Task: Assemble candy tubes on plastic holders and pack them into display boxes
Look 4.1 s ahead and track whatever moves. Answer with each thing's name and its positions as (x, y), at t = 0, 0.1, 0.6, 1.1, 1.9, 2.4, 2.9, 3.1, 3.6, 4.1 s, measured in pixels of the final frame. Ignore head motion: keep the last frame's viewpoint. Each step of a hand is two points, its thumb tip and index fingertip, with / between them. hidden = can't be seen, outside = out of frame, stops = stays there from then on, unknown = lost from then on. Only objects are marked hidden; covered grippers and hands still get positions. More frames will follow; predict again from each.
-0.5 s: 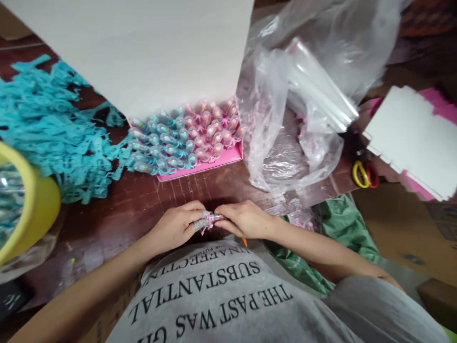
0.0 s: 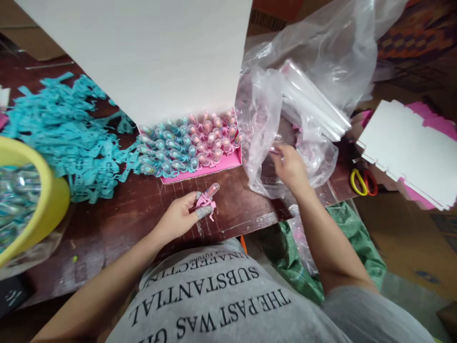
pink plastic holder: (206, 202) (199, 199) (211, 207) (206, 209) (218, 206) (227, 208) hidden hidden hidden hidden
pink candy tube: (213, 190) (206, 186) (222, 197) (217, 200) (227, 190) (236, 191) hidden hidden hidden hidden
pink candy tube: (274, 151) (288, 157) (224, 211) (222, 214) (236, 206) (243, 201) (244, 150) (237, 149) (231, 153) hidden
left hand: (212, 206)/(207, 206) (211, 205)/(205, 205) (214, 213)/(217, 210) (210, 215)/(211, 211) (224, 215)/(221, 217) (237, 208)/(229, 215) (192, 163)/(189, 167) (155, 143)/(160, 145) (83, 91)/(87, 74) (228, 161)/(231, 156)
right hand: (273, 153)/(272, 146) (278, 165)/(277, 153) (225, 215)/(221, 211) (228, 204)/(231, 217) (244, 219)/(231, 190) (241, 219)/(229, 189) (247, 156)/(247, 155) (239, 154)/(243, 155) (236, 156)/(235, 156) (242, 157)/(238, 146)

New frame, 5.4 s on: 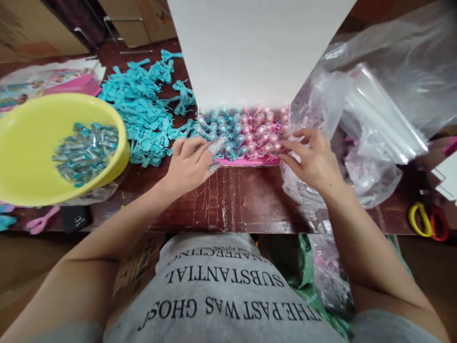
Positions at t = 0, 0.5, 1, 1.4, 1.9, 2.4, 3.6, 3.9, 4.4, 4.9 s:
pink candy display box: (243, 119) (243, 119) (254, 126) (244, 123) (245, 127) (244, 129) (245, 153) (236, 171) (240, 171) (227, 170)
right hand: (282, 154)/(279, 143) (378, 50)/(352, 26) (311, 141)/(308, 134) (300, 122)/(303, 123) (299, 130)/(295, 132) unknown

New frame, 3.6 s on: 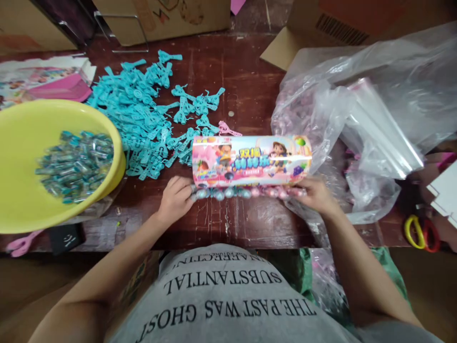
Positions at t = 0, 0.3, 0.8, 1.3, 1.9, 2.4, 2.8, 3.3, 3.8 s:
pink candy display box: (251, 167) (240, 186) (245, 186) (232, 184) (233, 180) (238, 185) stops
clear plastic wrapping sleeve: hidden hidden hidden hidden (382, 129) (453, 104) hidden (402, 42) hidden
left hand: (196, 190)/(195, 194) (184, 210)/(183, 217) (164, 204)/(164, 197) (225, 181)/(237, 158) (244, 217)/(247, 194) (251, 176)/(280, 148) outside unknown
right hand: (285, 188)/(281, 189) (281, 205)/(276, 203) (311, 198)/(307, 186) (249, 186)/(246, 158) (395, 141)/(390, 135) outside unknown

